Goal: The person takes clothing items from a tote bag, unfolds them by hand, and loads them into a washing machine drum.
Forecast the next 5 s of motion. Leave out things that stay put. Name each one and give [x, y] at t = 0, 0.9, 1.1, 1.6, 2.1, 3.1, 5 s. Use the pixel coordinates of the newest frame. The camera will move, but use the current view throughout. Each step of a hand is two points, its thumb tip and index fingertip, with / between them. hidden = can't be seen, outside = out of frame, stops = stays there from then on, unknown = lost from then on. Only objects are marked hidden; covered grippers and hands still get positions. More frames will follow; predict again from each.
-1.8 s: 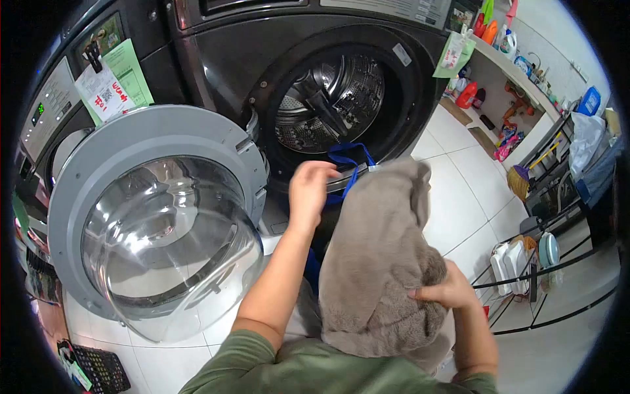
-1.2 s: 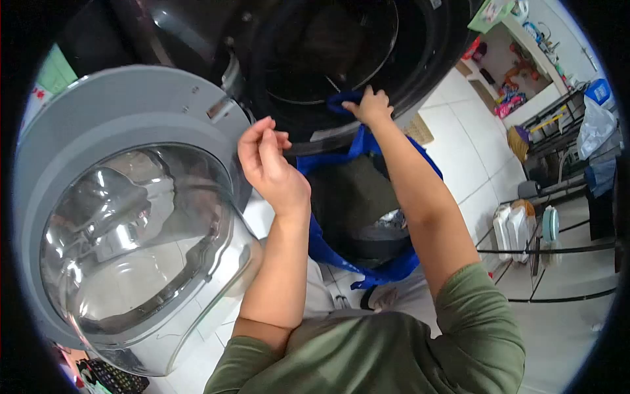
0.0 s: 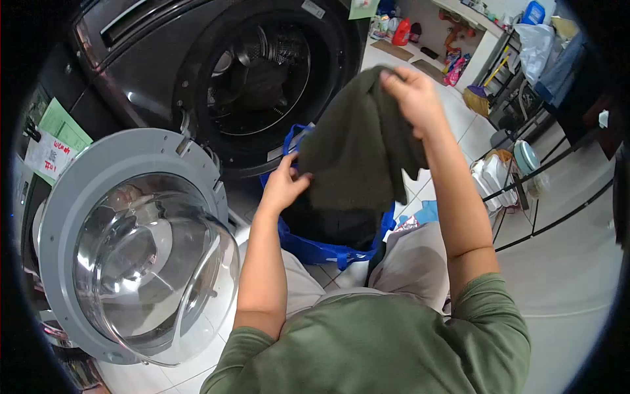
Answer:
olive green pants: [354, 148] [339, 191] [349, 208] [363, 196] [358, 210] [403, 187] [348, 84]
left hand: [315, 175]/[298, 149] [274, 174]/[292, 174] [306, 209]/[312, 199] [367, 234]/[392, 222] [329, 150]/[321, 156] [356, 204]/[353, 174] [302, 96]/[312, 90]
right hand: [381, 73]/[374, 78] [407, 193]/[401, 183] [383, 214]/[372, 189] [356, 243]/[353, 221] [394, 257]/[392, 237] [349, 195]/[344, 181] [391, 17]/[390, 15]

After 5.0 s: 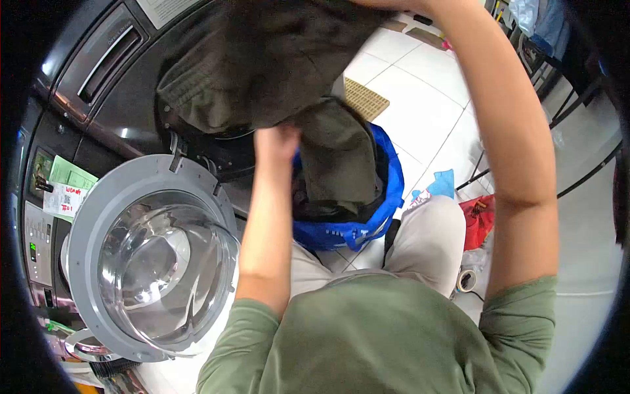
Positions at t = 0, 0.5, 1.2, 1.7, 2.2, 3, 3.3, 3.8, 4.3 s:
olive green pants: [285, 79] [297, 170] hidden hidden hidden hidden hidden hidden hidden
black elastic-waist pants: hidden [344, 148] [318, 194] [345, 141] [336, 168] [313, 160] [312, 173] [333, 176] [333, 178]
left hand: [268, 95]/[281, 85] [274, 154]/[278, 141] [247, 150]/[248, 146] [288, 159]/[282, 147] [311, 165]/[314, 161] [244, 135]/[258, 131] [267, 161]/[273, 156] [307, 182]/[314, 141] [331, 192]/[291, 131]
right hand: outside [313, 185]/[308, 153] [327, 181]/[319, 169] [314, 64]/[315, 65] [356, 84]/[355, 83] [407, 104]/[405, 106] [330, 165]/[326, 131] [338, 236]/[341, 210] [371, 224]/[370, 202]

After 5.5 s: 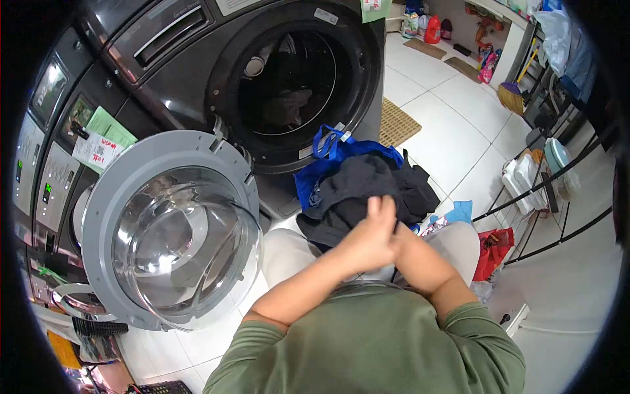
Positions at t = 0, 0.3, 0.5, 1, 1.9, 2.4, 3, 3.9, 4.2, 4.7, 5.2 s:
black elastic-waist pants: [364, 192] [364, 189] [375, 146] [341, 131] [276, 103] hidden hidden hidden hidden hidden hidden
navy and tan patterned garment: hidden hidden hidden hidden [340, 182] [355, 188] [358, 179] [299, 126] [285, 115] stops
gray patterned underwear: hidden hidden hidden hidden hidden hidden hidden [347, 205] [359, 150] hidden hidden
black garment: hidden hidden hidden hidden hidden hidden hidden [384, 163] [384, 163] [384, 163] [401, 134]
left hand: [393, 236]/[390, 200] [319, 174]/[300, 141] [332, 188]/[304, 159] [327, 138]/[344, 127] [256, 162]/[266, 156] [288, 154]/[296, 152] [336, 148]/[335, 144] [309, 83]/[313, 75] [364, 157]/[361, 137] [356, 116]/[352, 113] [390, 101]/[388, 101]
right hand: [344, 209]/[340, 202] [359, 189]/[348, 190] [386, 86]/[367, 91] [355, 130]/[337, 99] [290, 81]/[298, 77] [364, 182]/[354, 168] [417, 199]/[420, 175] [373, 198]/[371, 198] [365, 131]/[358, 124] [410, 131]/[412, 129] [410, 154]/[412, 137]

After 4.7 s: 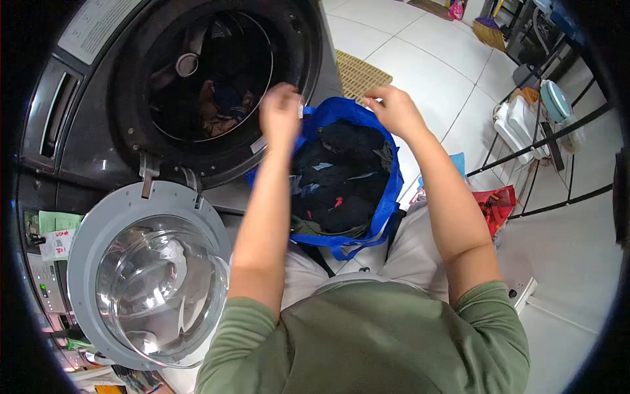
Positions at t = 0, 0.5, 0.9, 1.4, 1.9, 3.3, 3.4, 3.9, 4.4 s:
black garment: [346, 138] [347, 114] [224, 84] [329, 174] [208, 80] hidden hidden hidden hidden
gray-green striped garment: hidden hidden hidden hidden [360, 145] [324, 109] [313, 108] [218, 91] hidden
left hand: [295, 96]/[290, 93] [323, 72]/[320, 73] [107, 75]/[104, 62] [291, 145]/[285, 125] [350, 146]/[340, 135] [304, 36]/[307, 39] [243, 48]/[246, 48] [184, 110]/[194, 96] [357, 142]/[352, 136]
right hand: [366, 100]/[369, 95] [373, 127]/[373, 104] [323, 156]/[314, 135] [338, 127]/[328, 116] [372, 115]/[373, 107] [353, 132]/[353, 114] [364, 106]/[368, 89] [381, 109]/[384, 106] [377, 134]/[377, 113]

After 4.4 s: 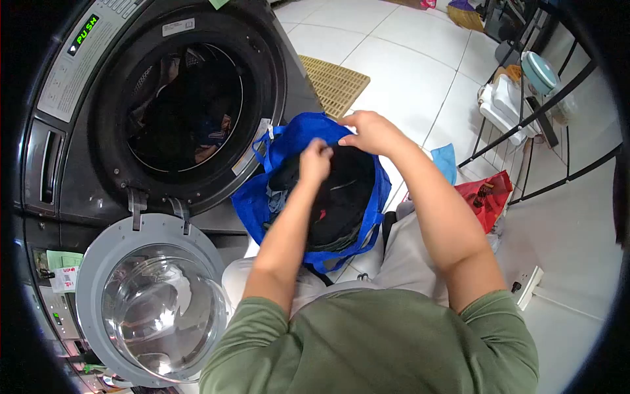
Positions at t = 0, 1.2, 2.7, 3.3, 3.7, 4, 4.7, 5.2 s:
charcoal black garment: [345, 197] [345, 197] [317, 201] hidden hidden hidden hidden hidden
blue denim jeans: [278, 200] [278, 200] [278, 200] [278, 200] [278, 200] [319, 173] [187, 222] [184, 245]
left hand: [330, 151]/[325, 146] [267, 150]/[264, 147] [305, 189]/[295, 167] [293, 152]/[291, 150] [321, 195]/[313, 173] [294, 185]/[291, 183] [255, 185]/[239, 167] [217, 209]/[238, 196]
right hand: [342, 142]/[341, 120] [348, 121]/[350, 114] [309, 150]/[300, 152] [336, 135]/[336, 127] [332, 145]/[330, 132] [333, 154]/[333, 140] [263, 78]/[246, 81] [204, 33]/[228, 29]

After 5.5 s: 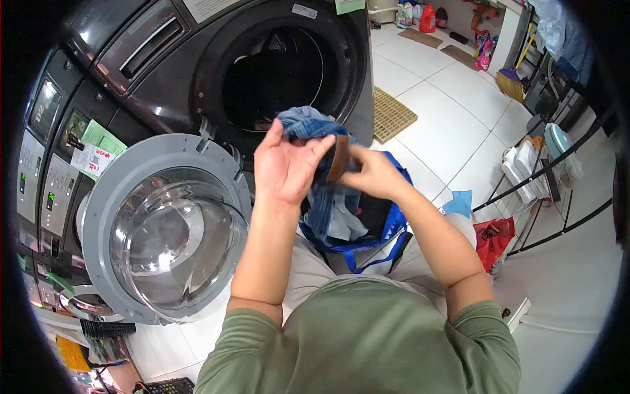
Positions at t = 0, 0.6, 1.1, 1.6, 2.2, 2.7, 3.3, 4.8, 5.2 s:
blue denim jeans: [323, 167] [331, 155] [366, 184] [384, 165] [372, 160] [376, 177] [383, 180] [370, 162] [370, 161]
left hand: [277, 119]/[298, 112] [281, 132]/[281, 107] [374, 194]/[378, 180] [356, 207]/[359, 199] [295, 182]/[299, 148] [381, 230]/[403, 207] [352, 191]/[374, 162] [389, 197]/[386, 170] [385, 194]/[394, 173]
right hand: [343, 180]/[345, 161] [379, 131]/[387, 123] [312, 221]/[314, 215] [399, 126]/[400, 126] [428, 125]/[433, 126] [338, 220]/[324, 216] [361, 216]/[353, 212] [387, 157]/[392, 154] [396, 143]/[400, 138]

